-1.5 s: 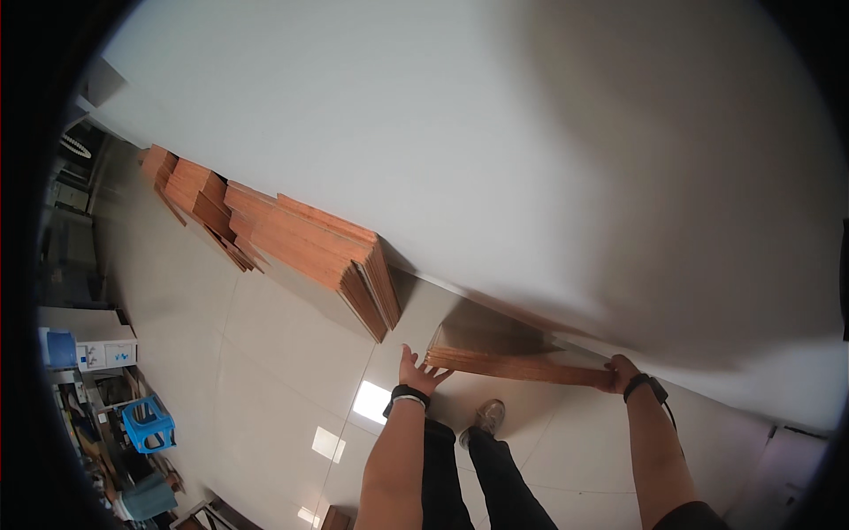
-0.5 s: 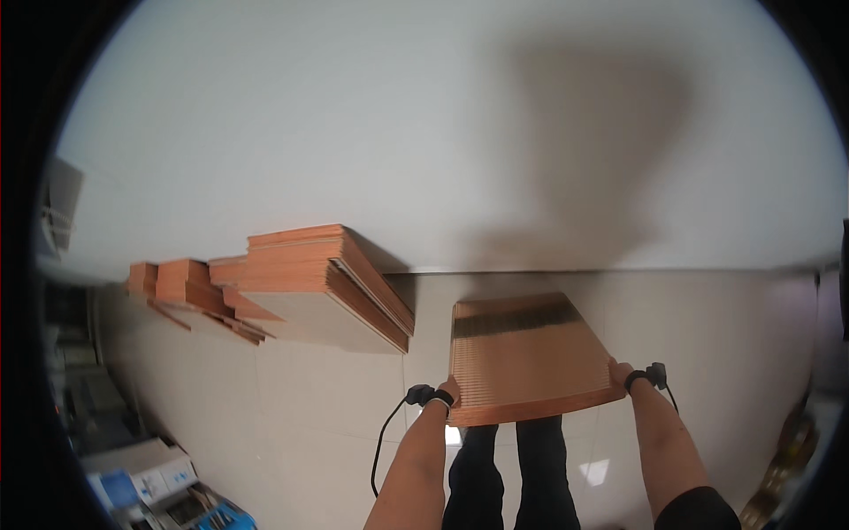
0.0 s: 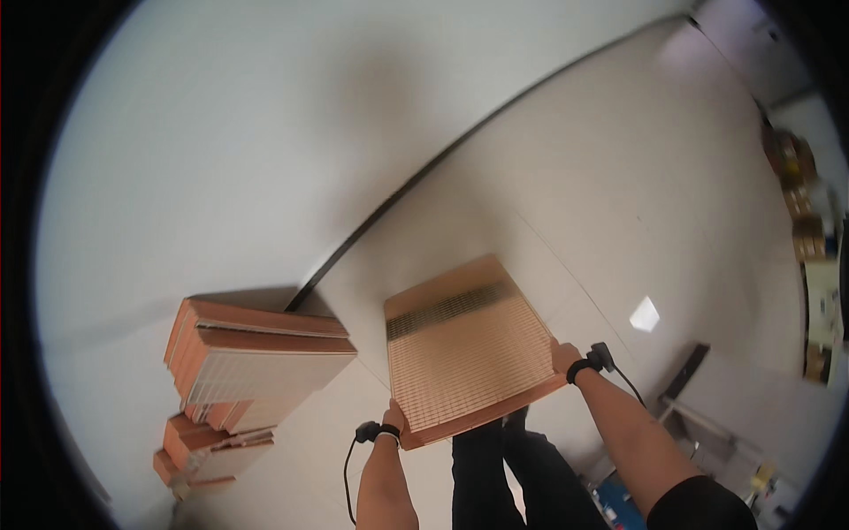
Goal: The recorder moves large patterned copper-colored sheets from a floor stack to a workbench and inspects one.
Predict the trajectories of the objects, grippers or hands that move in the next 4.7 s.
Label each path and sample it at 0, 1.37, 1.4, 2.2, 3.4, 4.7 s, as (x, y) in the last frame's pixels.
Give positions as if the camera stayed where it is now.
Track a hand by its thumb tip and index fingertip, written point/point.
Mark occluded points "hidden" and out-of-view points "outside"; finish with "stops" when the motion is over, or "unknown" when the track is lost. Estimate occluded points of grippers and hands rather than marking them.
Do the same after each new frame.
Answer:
stack of patterned copper sheets: (464, 351) (485, 382) (491, 377) (582, 440) (619, 392) (619, 392)
left hand: (389, 395)/(393, 408) (418, 353)/(422, 346) (426, 345)/(427, 340) (520, 430)/(503, 436) (540, 385)/(539, 392) (654, 460)/(649, 457)
right hand: (547, 337)/(553, 352) (517, 438)/(519, 446) (519, 433)/(521, 439) (625, 458)/(626, 454) (655, 414)/(646, 413) (618, 518)/(618, 512)

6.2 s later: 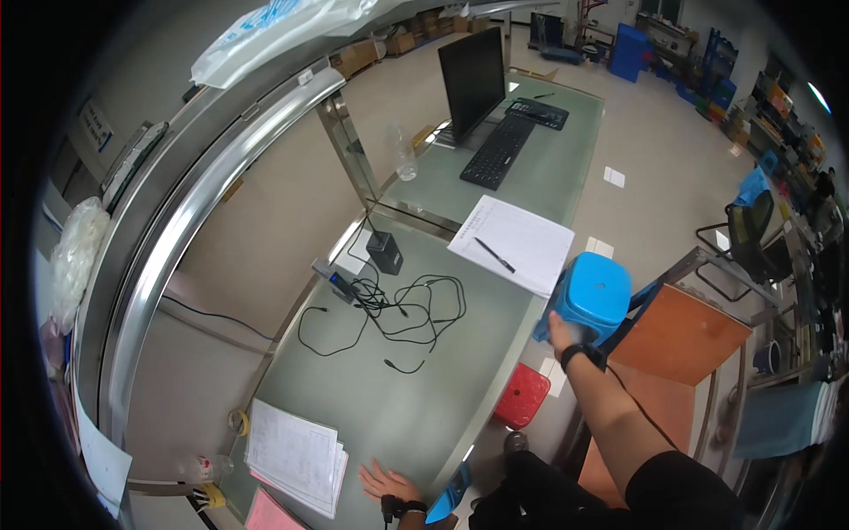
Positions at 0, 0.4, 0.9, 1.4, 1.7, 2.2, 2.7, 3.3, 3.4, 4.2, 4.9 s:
slim white pen: hidden hidden (197, 515) (197, 515) (197, 515) hidden hidden (202, 520) (199, 505) (199, 508) outside
left hand: (387, 475)/(371, 464) (394, 474)/(375, 463) (394, 471)/(375, 462) (331, 523)/(325, 517) outside (207, 497)/(204, 498) (190, 516)/(189, 516) (202, 512)/(199, 511) (202, 500)/(197, 500) (202, 504)/(195, 502) (257, 528)/(245, 519)
right hand: (550, 314)/(546, 315) (557, 293)/(550, 296) (496, 371)/(497, 354) (378, 480)/(360, 468) (371, 481)/(355, 469) (376, 482)/(360, 468) (376, 484)/(360, 470) (379, 478)/(363, 464) (380, 477)/(364, 463) (373, 482)/(357, 469) (377, 483)/(359, 469)

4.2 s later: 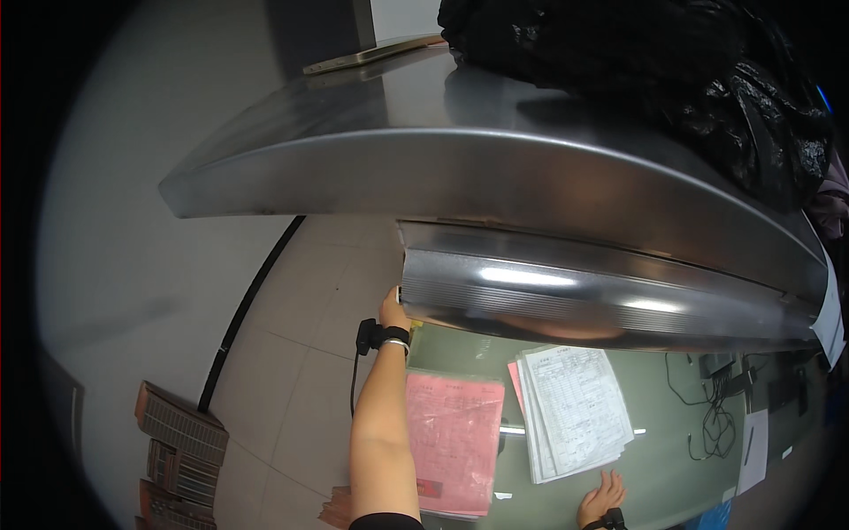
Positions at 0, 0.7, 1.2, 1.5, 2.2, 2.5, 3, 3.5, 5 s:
slim white pen: (398, 295) (451, 412) (529, 502) (540, 486) (608, 480) (615, 481) (611, 481) (617, 476) hidden
white lined form pad: (753, 450) (753, 450) (753, 450) (753, 450) (752, 450) (742, 453) (741, 463) (723, 498) (629, 501)
black pen: (748, 445) (748, 445) (748, 445) (748, 445) (746, 444) (752, 469) hidden hidden (632, 483)
left hand: (405, 298)/(400, 287) (462, 401)/(460, 380) (542, 495)/(541, 485) (545, 491)/(547, 463) (602, 485)/(605, 467) (608, 486)/(613, 469) (601, 487)/(610, 469) (605, 481)/(616, 471) (559, 517)/(576, 497)
right hand: (599, 490)/(609, 473) (596, 493)/(607, 473) (587, 488)/(598, 471) (611, 495)/(619, 479) (738, 460)/(745, 455) (742, 477)/(745, 480) (743, 491)/(739, 494) outside/(712, 529) outside

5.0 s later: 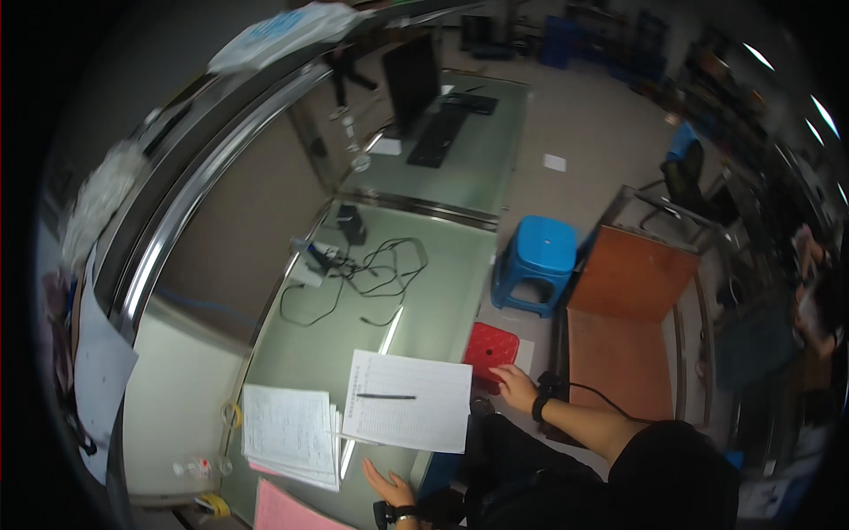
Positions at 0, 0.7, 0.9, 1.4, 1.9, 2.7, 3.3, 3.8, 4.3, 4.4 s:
metal cart with orange panels: (630, 325) (630, 325) (630, 325) (630, 325) (638, 345) (637, 359) (627, 371) (629, 393) (639, 428) (641, 435)
left hand: (388, 476)/(367, 463) (462, 432)/(468, 421) (507, 393)/(514, 386) (570, 316)/(574, 316) (617, 204)/(617, 200) (612, 217)/(606, 211) (598, 237)/(591, 233) (602, 269)/(595, 265) (607, 339)/(596, 347) (598, 362)/(588, 369)
right hand: (504, 387)/(494, 374) (570, 447)/(565, 444) (591, 423)/(588, 418) (604, 461)/(600, 458) (560, 472)/(562, 474) (532, 456)/(528, 453) (579, 438)/(574, 434) (507, 465)/(504, 463) (607, 408)/(610, 408) (618, 389)/(622, 390)

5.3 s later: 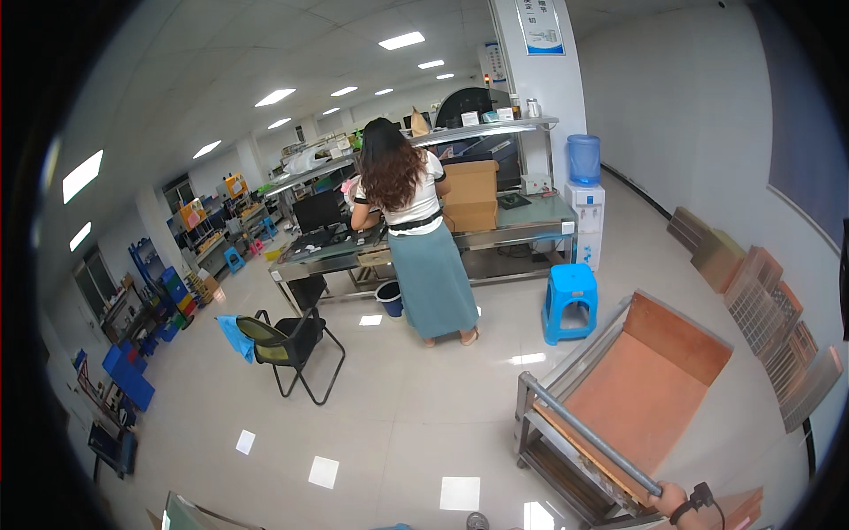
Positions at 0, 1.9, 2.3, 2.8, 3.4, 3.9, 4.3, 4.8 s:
metal cart with orange panels: (624, 404) (545, 389) (549, 398) (554, 398) (570, 393) (590, 382) (564, 400) (530, 422)
left hand: outside (452, 434)/(457, 437) (433, 433)/(441, 439) (421, 430)/(416, 432) (551, 457)/(557, 442) (613, 438)/(616, 435) (661, 454)/(662, 457) (705, 440)/(701, 443)
right hand: (650, 497)/(655, 492) (569, 502)/(569, 499) outside (611, 507)/(605, 507) outside outside outside outside

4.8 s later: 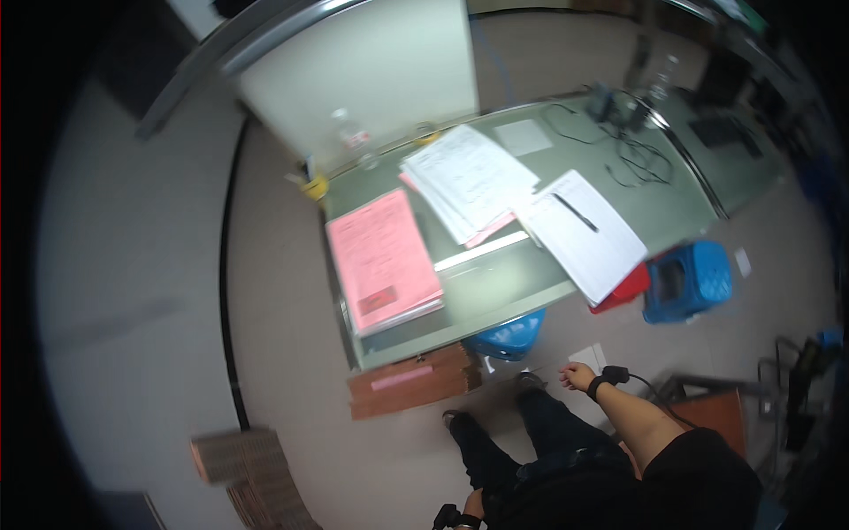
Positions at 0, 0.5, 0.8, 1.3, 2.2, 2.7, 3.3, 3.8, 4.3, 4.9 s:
small red plastic stool: (624, 288) (624, 288) (624, 288) (647, 282) (563, 388) (529, 421) (488, 447) (508, 449) stops
blue plastic stool: (507, 335) (507, 335) (507, 335) (507, 335) (507, 335) (507, 335) (507, 335) (507, 335) (512, 320) (541, 330)
left hand: (490, 495)/(490, 491) (436, 418)/(438, 420) (446, 439)/(444, 438) (523, 321)/(515, 295) (517, 319)/(520, 295) (532, 312)/(526, 294) (543, 315)/(532, 299) (527, 315)/(533, 304) (516, 339)/(512, 321) (539, 354)/(546, 336)
right hand: (565, 372)/(559, 372) (585, 426)/(581, 423) (622, 372)/(618, 371) (627, 275)/(626, 271) (555, 404)/(568, 391) (527, 431)/(537, 416) (478, 440)/(480, 438) (517, 399)/(517, 396) (596, 423)/(597, 417) (592, 433)/(594, 427)

